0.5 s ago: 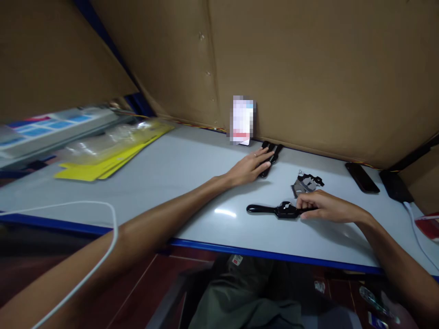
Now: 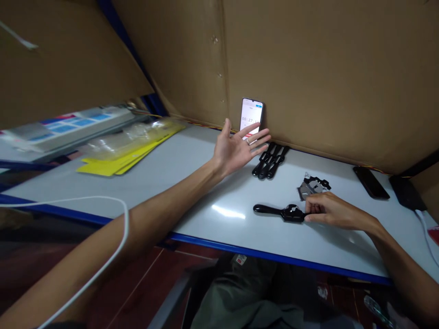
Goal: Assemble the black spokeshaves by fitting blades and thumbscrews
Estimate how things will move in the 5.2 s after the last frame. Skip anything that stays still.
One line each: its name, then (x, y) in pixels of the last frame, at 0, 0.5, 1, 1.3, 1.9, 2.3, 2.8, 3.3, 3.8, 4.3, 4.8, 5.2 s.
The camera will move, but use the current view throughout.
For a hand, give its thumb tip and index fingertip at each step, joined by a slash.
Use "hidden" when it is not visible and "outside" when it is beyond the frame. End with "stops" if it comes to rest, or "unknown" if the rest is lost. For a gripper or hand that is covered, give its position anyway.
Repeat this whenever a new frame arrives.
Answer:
left hand: (232, 113)/(263, 122) (247, 118)/(286, 137) (250, 124)/(288, 142) (243, 121)/(275, 133) (250, 123)/(274, 138) (258, 130)/(278, 146) (264, 132)/(280, 152) (265, 134)/(280, 154) (269, 136)/(280, 155) (285, 191)/(277, 198) (287, 221)/(273, 211) (290, 225)/(273, 218)
right hand: (305, 219)/(312, 219) (285, 195)/(280, 197) (245, 177)/(246, 181) (244, 173)/(245, 181) (187, 247)/(188, 248) (79, 325)/(111, 318) (100, 328)/(125, 324) outside/(135, 323) (249, 213)/(266, 222) (294, 210)/(299, 209) (290, 212)/(298, 217) (289, 215)/(300, 222)

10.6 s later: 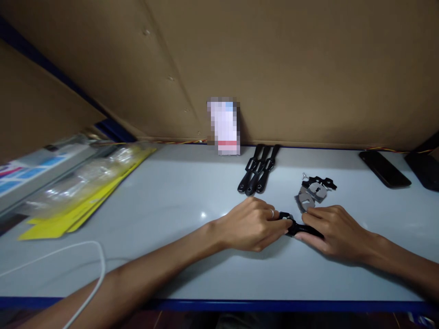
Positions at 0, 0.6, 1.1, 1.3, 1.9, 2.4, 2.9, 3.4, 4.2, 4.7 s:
black spokeshave body: (289, 226) (290, 226) (289, 225) (289, 225) (288, 225) (289, 226) (288, 226) (283, 233) (288, 235) (288, 235)
gray slotted blade: hidden hidden hidden hidden hidden hidden hidden (284, 222) (284, 213) hidden
black blade cap: (288, 219) (288, 219) (286, 219) (289, 221) (286, 219) (289, 220) (286, 220) (283, 212) (283, 204) (288, 210)
silver thumbscrew: hidden hidden hidden hidden hidden hidden (284, 216) (281, 209) (281, 203) (292, 212)
left hand: (284, 226)/(280, 228) (284, 225)/(278, 228) (283, 228)/(277, 229) (283, 223)/(277, 221) (282, 226)/(286, 223) (285, 219)/(271, 222) (287, 220)/(278, 218) (287, 211)/(277, 216) (286, 206)/(277, 209) (293, 213)/(284, 213)
right hand: (297, 233)/(307, 231) (297, 233)/(308, 231) (297, 233)/(307, 231) (297, 233)/(308, 231) (297, 233)/(307, 231) (297, 232)/(307, 230) (298, 234)/(307, 231) (298, 240)/(308, 236) (303, 218)/(303, 214) (299, 214)/(291, 213)

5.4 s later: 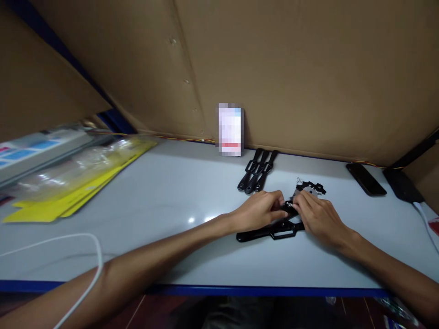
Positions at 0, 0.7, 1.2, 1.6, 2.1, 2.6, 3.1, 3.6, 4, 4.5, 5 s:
black spokeshave body: (283, 229) (283, 229) (283, 229) (283, 229) (283, 229) (283, 229) (287, 233) (291, 228) (287, 227) (281, 193) (279, 179)
gray slotted blade: hidden (293, 210) (294, 206) (293, 207) (300, 201) stops
black blade cap: (289, 207) (297, 199) (292, 185) (291, 184) (300, 180) (312, 179) stops
silver thumbscrew: (290, 203) (299, 195) hidden hidden hidden hidden (315, 207) stops
left hand: (286, 214)/(281, 210) (284, 212)/(286, 212) (282, 211)/(284, 208) (283, 212)/(283, 212) (282, 214)/(281, 215) (281, 214)/(280, 216) (280, 213)/(279, 216) (284, 217)/(288, 215) (284, 214)/(286, 211) (286, 214)/(292, 205) (286, 215)/(290, 206)
right hand: (296, 204)/(296, 210) (307, 195)/(305, 200) (319, 185)/(318, 190) (298, 203)/(290, 186) (304, 199)/(294, 188) (312, 194)/(306, 196) (309, 237)/(310, 242) (294, 250)/(298, 257) (284, 297)/(293, 269) (293, 238)/(278, 230) (291, 240)/(286, 244)

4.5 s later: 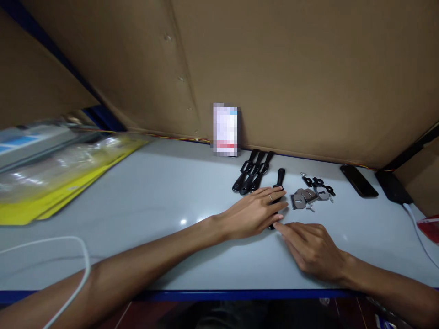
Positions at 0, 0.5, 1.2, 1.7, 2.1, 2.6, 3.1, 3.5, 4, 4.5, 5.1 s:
black spokeshave body: (277, 195) (275, 181) (271, 171) (272, 168) stops
black spokeshave body: (246, 168) (246, 168) (246, 168) (246, 168) (249, 165) (250, 163) (250, 163) (243, 171) (215, 214) (227, 222) (276, 225)
left hand: (282, 216)/(288, 206) (281, 216)/(286, 207) (283, 210)/(283, 187) (282, 201)/(281, 179) (264, 190)/(268, 172) (268, 187)/(272, 170) (265, 179)/(267, 160) (257, 186)/(254, 161) (204, 220)/(226, 202) (229, 227)/(227, 217) (277, 229)/(269, 223)
right hand: (288, 239)/(273, 232) (286, 242)/(281, 246) (284, 243)/(279, 245) (283, 243)/(277, 244) (284, 243)/(278, 244) (284, 244)/(279, 244) (283, 244)/(278, 245) (281, 246)/(278, 245) (281, 246)/(278, 246) (283, 246)/(280, 249) (305, 197)/(302, 193)

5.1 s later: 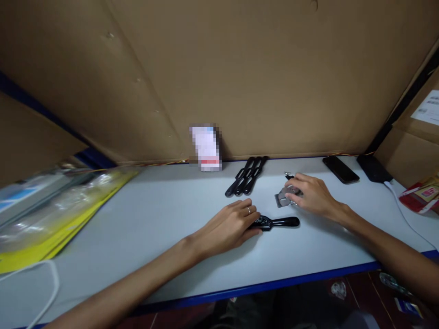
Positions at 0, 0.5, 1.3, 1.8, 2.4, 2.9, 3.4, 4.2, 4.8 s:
gray slotted blade: (283, 198) (283, 198) (282, 197) (267, 214) (267, 220) stops
black blade cap: (312, 183) (312, 183) (312, 183) (312, 183) (312, 183) hidden hidden (308, 177) (298, 172)
left hand: (262, 228)/(257, 224) (262, 231)/(262, 219) (247, 227)/(249, 221) (249, 226)/(250, 227) (249, 225)/(249, 226) (253, 228)/(249, 226) (249, 215)/(245, 224) (249, 214)/(246, 224) (255, 218)/(245, 223)
right hand: (288, 193)/(285, 190) (285, 204)/(281, 197) (283, 200)/(281, 193) (270, 211)/(267, 205) (269, 213)/(262, 216) (281, 189)/(277, 193) (297, 192)/(300, 197) (304, 175)/(307, 178) (299, 168)/(302, 172)

